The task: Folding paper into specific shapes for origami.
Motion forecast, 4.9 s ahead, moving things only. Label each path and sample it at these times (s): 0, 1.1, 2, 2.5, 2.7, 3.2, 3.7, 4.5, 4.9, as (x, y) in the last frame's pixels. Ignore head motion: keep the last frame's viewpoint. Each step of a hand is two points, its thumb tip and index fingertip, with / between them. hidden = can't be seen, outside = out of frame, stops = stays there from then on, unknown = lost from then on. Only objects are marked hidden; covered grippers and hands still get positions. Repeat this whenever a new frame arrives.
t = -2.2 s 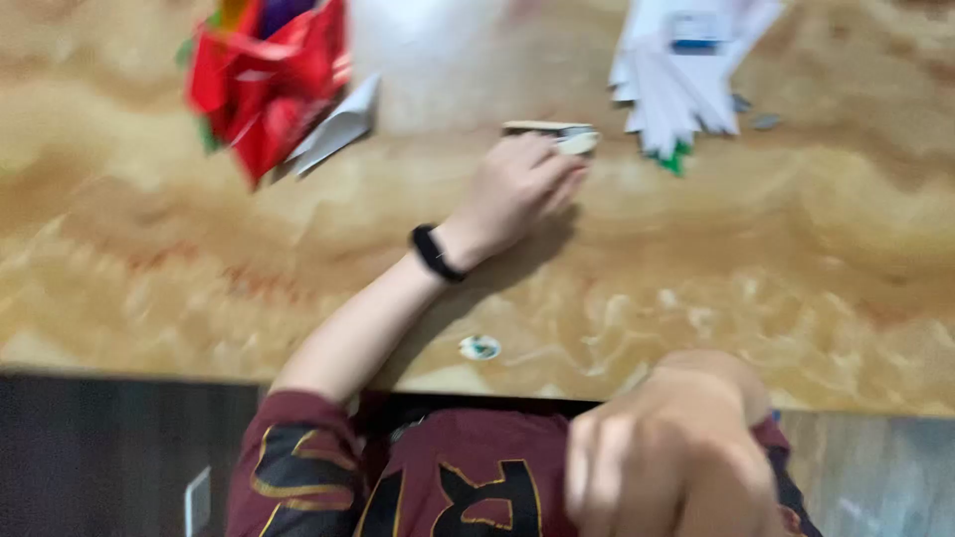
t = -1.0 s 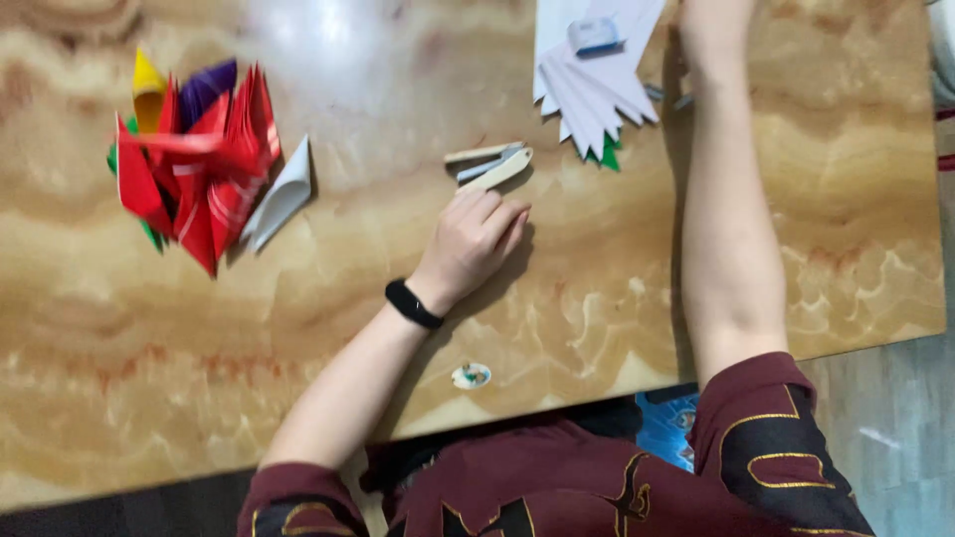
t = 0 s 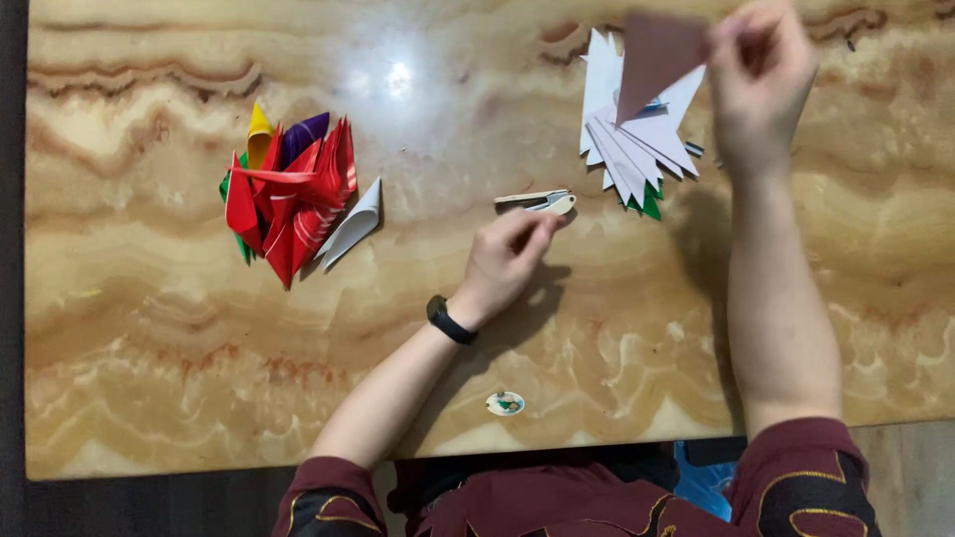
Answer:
red paper triangle with white back: (654, 54) (500, 155) (497, 162) (500, 153) (513, 161) (514, 166) (595, 149) (573, 173) (575, 178)
stack of white paper triangles: (637, 134) (637, 134) (633, 134) (630, 133) (637, 128) (617, 124) (633, 134) (619, 147) (641, 159)
left hand: (549, 226)/(562, 223) (467, 161)/(472, 161) (478, 171)/(475, 164) (469, 166)/(455, 139) (480, 166)/(467, 131) (483, 159)/(473, 112) (588, 136)/(584, 100) (571, 120)/(565, 105) (607, 144)/(624, 119)
right hand: (711, 29)/(723, 46) (688, 83)/(688, 69) unknown

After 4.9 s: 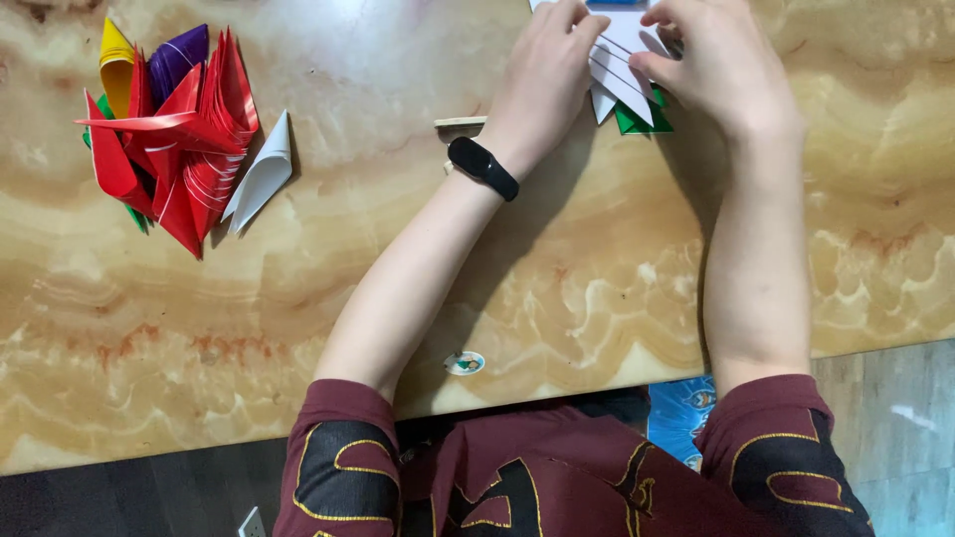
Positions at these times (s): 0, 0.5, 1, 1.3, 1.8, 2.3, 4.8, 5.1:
creased red and white origami sheet: hidden (620, 13) (589, 118) (575, 123) (571, 130) (584, 134) (465, 46) (472, 61)
stack of white paper triangles: (624, 60) (624, 29) stops
small blue and white staple box: (616, 3) (616, 3) (616, 3) (616, 3) (616, 3) (616, 3) hidden (615, 36)
left hand: (583, 55)/(601, 22) (537, 21)/outside (555, 106)/(563, 33) (553, 103)/(575, 66) (551, 103)/(575, 72) (538, 100)/(566, 67) (417, 39)/(420, 21) (430, 53)/(420, 19)
right hand: (641, 66)/(650, 30) (672, 3)/outside (620, 69)/(614, 72) (613, 76)/(603, 80) (607, 83)/(596, 89) (615, 69)/(597, 69) unknown

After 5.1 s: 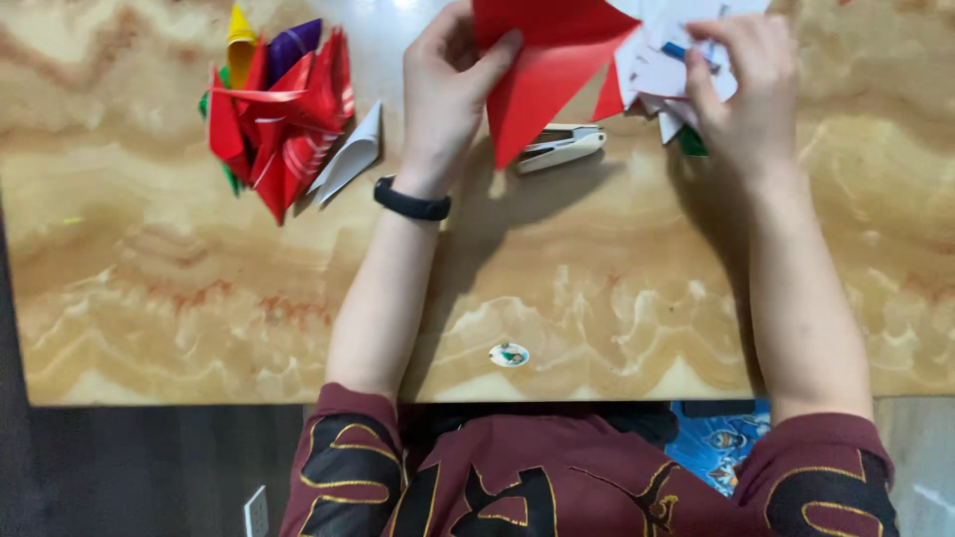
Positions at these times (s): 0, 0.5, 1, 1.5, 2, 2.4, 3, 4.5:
cream stapler: (561, 146) (586, 61) (572, 56) stops
creased red and white origami sheet: (548, 60) (514, 80) (551, 175) (552, 175) (554, 172) (555, 172) (562, 156) (630, 132)
left hand: (509, 47)/(505, 13) (486, 89)/(486, 77) (537, 213)/(543, 196) (536, 211)/(555, 172) (543, 196)/(517, 135) (544, 200)/(527, 144) (542, 165)/(545, 135) (610, 130)/(603, 133)
right hand: (685, 68)/(683, 38) (606, 72)/(593, 27) (604, 177)/(574, 158) (584, 191)/(571, 167) (569, 198)/(562, 153) (562, 172)/(572, 143) (572, 153)/(577, 85) (682, 75)/(685, 73)

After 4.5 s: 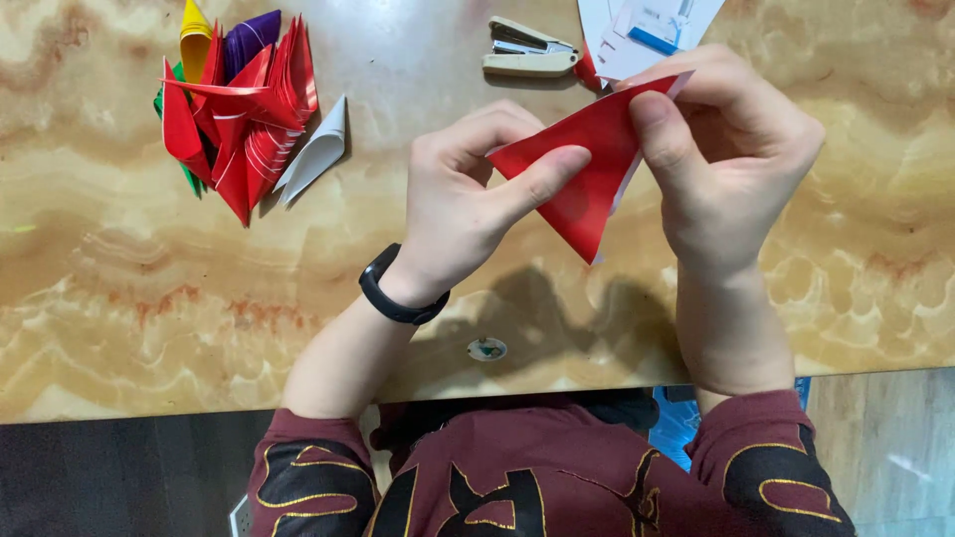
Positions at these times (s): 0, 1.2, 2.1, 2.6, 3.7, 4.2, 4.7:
creased red and white origami sheet: (591, 164) (588, 156) (591, 133) (614, 139) (567, 231) (591, 189) (548, 209)
left hand: (569, 164)/(562, 167) (580, 157)/(558, 166) (556, 141)/(553, 125) (550, 153)/(537, 148) (572, 203)/(567, 190) (569, 197)/(573, 182) (558, 163)/(562, 127)
right hand: (644, 103)/(647, 100) (638, 86)/(629, 104) (591, 174)/(655, 51) (693, 119)/(723, 108) (589, 182)/(594, 170) (676, 100)/(697, 98) (575, 162)/(584, 157)

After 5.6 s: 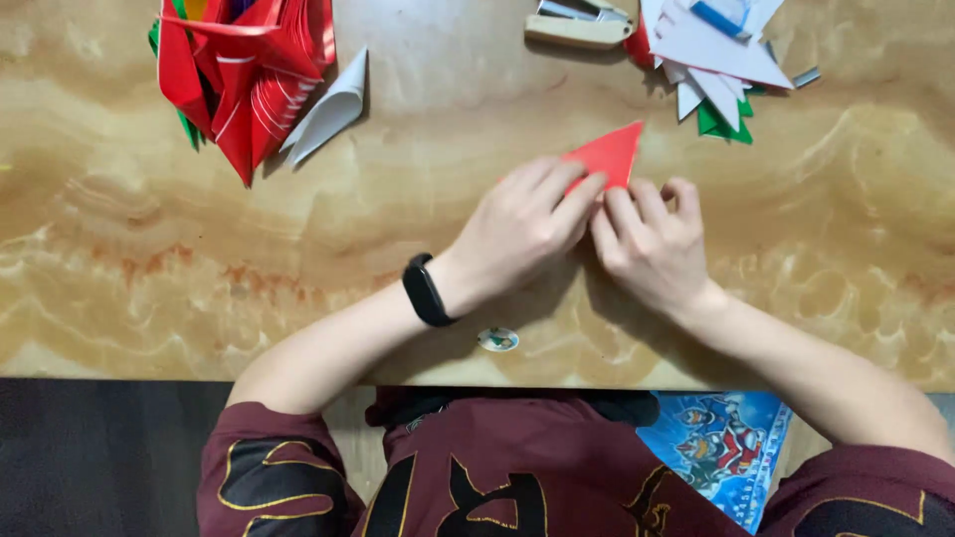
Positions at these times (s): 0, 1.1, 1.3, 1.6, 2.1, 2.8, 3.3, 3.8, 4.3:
creased red and white origami sheet: (603, 158) (578, 184) (575, 186) (574, 188) (574, 186) stops
left hand: (587, 202)/(600, 168) (546, 197)/(545, 193) (545, 199)/(543, 195) (542, 196)/(539, 194) (544, 190)/(540, 188) (542, 189)/(537, 187) (543, 188)/(534, 189) (524, 198)/(510, 200) (516, 193)/(496, 198)
right hand: (602, 208)/(605, 202) (594, 184)/(594, 173) (601, 191)/(593, 179) (603, 180)/(598, 171) (600, 172)/(600, 169) (577, 217)/(574, 185) (586, 223)/(579, 184) stops

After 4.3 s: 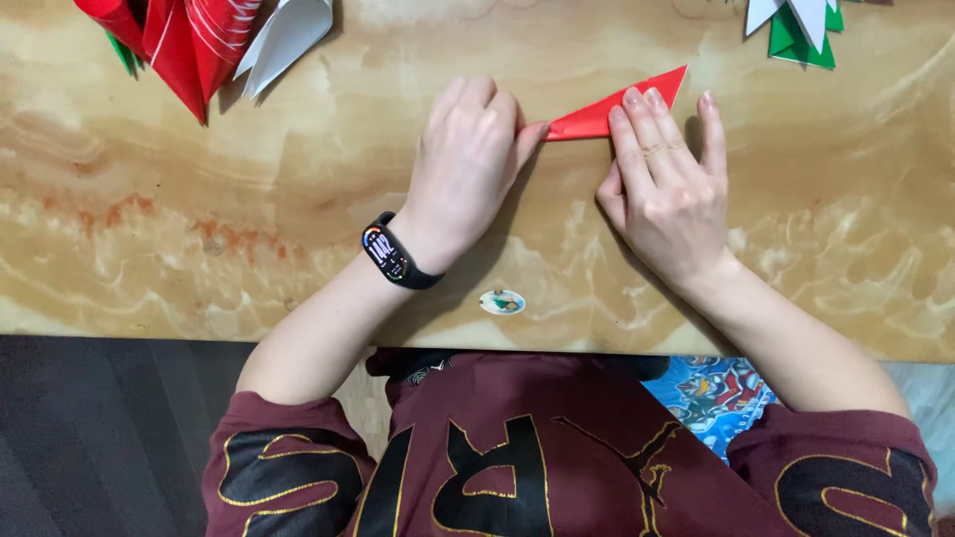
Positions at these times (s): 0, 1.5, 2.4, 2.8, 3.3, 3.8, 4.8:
creased red and white origami sheet: (618, 110) (624, 104) (619, 101) (611, 98) (630, 95) (643, 116) (628, 121)
left hand: (536, 124)/(511, 131) (543, 195)/(522, 117) (569, 186)/(586, 117) (572, 190)/(572, 111) (540, 182)/(536, 111) (605, 142)/(604, 111) (581, 144)/(605, 84)
right hand: (617, 162)/(617, 107) (597, 167)/(597, 100) (597, 160)/(588, 102) (610, 171)/(623, 103) (669, 155)/(662, 120) (643, 140)/(666, 87) (656, 156)/(653, 123)

